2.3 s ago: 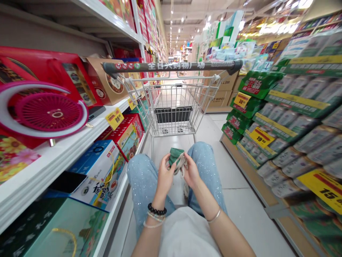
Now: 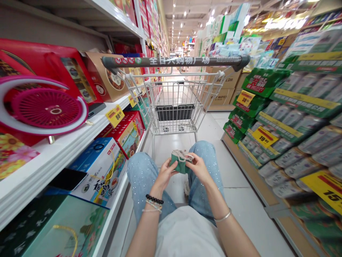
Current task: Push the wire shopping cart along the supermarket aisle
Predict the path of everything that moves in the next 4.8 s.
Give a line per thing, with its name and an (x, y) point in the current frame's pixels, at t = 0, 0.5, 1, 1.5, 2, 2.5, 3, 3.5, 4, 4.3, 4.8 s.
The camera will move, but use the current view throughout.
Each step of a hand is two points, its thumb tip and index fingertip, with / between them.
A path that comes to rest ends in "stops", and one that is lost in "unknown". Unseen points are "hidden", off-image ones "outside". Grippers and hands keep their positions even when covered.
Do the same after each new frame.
green cleaning cloth: (180, 161) (181, 157) (179, 163) (186, 161) (186, 163) (181, 169) (183, 168) (182, 167) (179, 159) stops
left hand: (178, 161)/(177, 159) (179, 163)/(177, 155) (174, 161)/(179, 159) (186, 167)/(184, 158) (181, 161)/(175, 156) (180, 159)/(178, 155) (182, 154)/(179, 153) (183, 156)/(182, 152) (166, 155)/(167, 156) (168, 144)/(170, 149) (174, 152)/(176, 152)
right hand: (184, 162)/(185, 159) (186, 157)/(192, 148) (182, 162)/(183, 153) (189, 153)/(189, 151) (198, 154)/(196, 145) (183, 160)/(181, 161) (183, 158)/(183, 159) (184, 157)/(184, 156) (191, 145)/(191, 144) (188, 142)/(190, 144) (185, 146)/(183, 151)

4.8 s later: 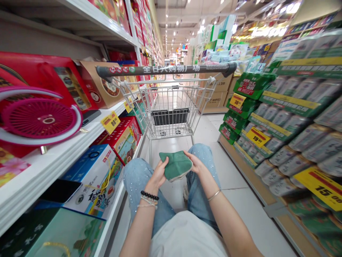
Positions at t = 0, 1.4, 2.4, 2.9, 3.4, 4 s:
green cleaning cloth: (176, 165) (180, 153) (177, 135) (183, 129) (184, 126) (186, 100)
left hand: (171, 156)/(173, 157) (163, 152)/(165, 156) (165, 133)/(173, 118) (169, 124)/(166, 123) (177, 120)/(171, 115) (184, 106)/(183, 99)
right hand: (182, 150)/(180, 155) (193, 150)/(197, 151) (178, 138)/(184, 136) (182, 123)/(183, 124) (184, 120)/(186, 116) (187, 110)/(185, 93)

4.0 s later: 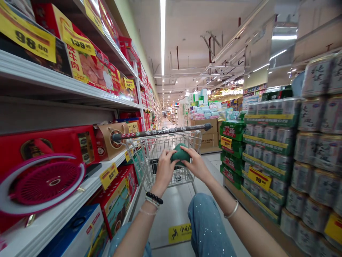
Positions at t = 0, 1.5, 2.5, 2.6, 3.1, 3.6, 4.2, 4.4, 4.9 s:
green cleaning cloth: (181, 153) (195, 133) (200, 126) (202, 126) (204, 129) (210, 131) (212, 123) (214, 122) (208, 123)
wire shopping cart: (166, 158) (166, 158) (168, 155) (168, 156) (168, 159) (172, 162) (176, 159) (179, 159) (182, 157)
left hand: (179, 159)/(178, 153) (197, 140)/(193, 127) (173, 137)/(176, 127) (174, 137)/(176, 127) (175, 138)/(177, 128) (176, 140)/(179, 129) (185, 139)/(187, 128) (187, 138)/(190, 128) (184, 138)/(188, 128)
right hand: (183, 161)/(179, 148) (199, 133)/(197, 130) (199, 134)/(193, 124) (200, 135)/(196, 123) (202, 138)/(198, 128) (209, 143)/(204, 132) (217, 126)/(211, 120) (216, 125)/(211, 121) (209, 126)/(204, 121)

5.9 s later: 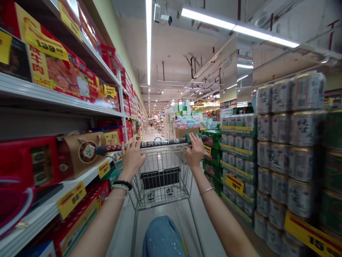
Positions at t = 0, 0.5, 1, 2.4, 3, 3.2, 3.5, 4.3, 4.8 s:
green cleaning cloth: (192, 138) (178, 138) (164, 141) (125, 150) (135, 151) (119, 151) (140, 149) (155, 144) (175, 143)
wire shopping cart: (160, 173) (157, 174) (154, 176) (155, 178) (155, 178) (157, 178) (155, 178) (153, 176) (153, 175)
left hand: (143, 151)/(143, 141) (141, 151)/(143, 142) (110, 155)/(110, 146) (99, 159)/(106, 150) (101, 158)/(107, 149) (100, 159)/(106, 149) (100, 159)/(106, 149) (136, 153)/(139, 141) (143, 152)/(145, 142)
right hand: (191, 147)/(188, 134) (180, 144)/(174, 134) (167, 143)/(162, 137) (123, 161)/(109, 159) (135, 162)/(123, 157) (118, 163)/(106, 157) (139, 158)/(128, 153) (158, 154)/(149, 146) (173, 152)/(169, 140)

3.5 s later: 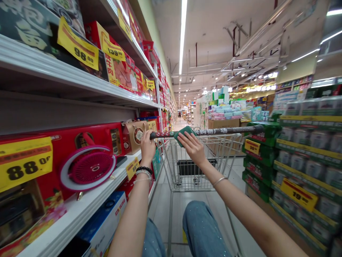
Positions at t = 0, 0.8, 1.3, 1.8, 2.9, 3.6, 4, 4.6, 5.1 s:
green cleaning cloth: (184, 134) (199, 130) (220, 130) (229, 132) (211, 126) (190, 128) (232, 124) (179, 130) (212, 129)
wire shopping cart: (199, 163) (197, 160) (196, 159) (197, 160) (195, 160) (191, 161) (193, 162) (201, 157) (207, 152)
left hand: (152, 140)/(156, 132) (180, 137)/(182, 126) (186, 137)/(188, 128) (179, 137)/(181, 128) (170, 138)/(172, 128) (153, 139)/(156, 131) (153, 140)/(154, 131) (171, 140)/(173, 128) (200, 140)/(202, 128)
right hand: (184, 143)/(174, 136) (202, 140)/(193, 132) (217, 141)/(214, 127) (235, 143)/(223, 135) (216, 133)/(207, 124) (195, 137)/(186, 127) (236, 131)/(233, 120) (185, 139)/(176, 130) (215, 140)/(211, 124)

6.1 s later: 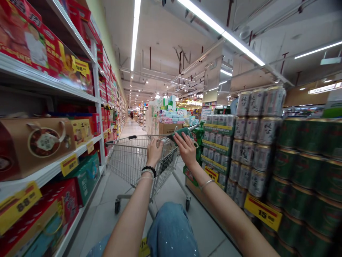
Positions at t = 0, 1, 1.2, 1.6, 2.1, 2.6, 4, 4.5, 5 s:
green cleaning cloth: (181, 134) (188, 138) (189, 138) (197, 133) (193, 133) (190, 135) (182, 143) (187, 146) (200, 141)
wire shopping cart: (144, 163) (134, 163) (135, 162) (134, 162) (130, 163) (129, 167) (120, 187) (117, 187) (120, 187)
left hand: (162, 142)/(161, 140) (170, 149)/(170, 140) (172, 150)/(172, 140) (174, 147)/(176, 139) (166, 149)/(166, 148) (166, 155)/(167, 148) (163, 164)/(167, 153) stops
right hand: (181, 144)/(172, 137) (189, 146)/(181, 137) (188, 147)/(181, 138) (195, 143)/(191, 131) (192, 144)/(189, 131) (189, 144)/(183, 134) (176, 151)/(169, 147) (191, 157)/(182, 155) (200, 151)/(200, 139)

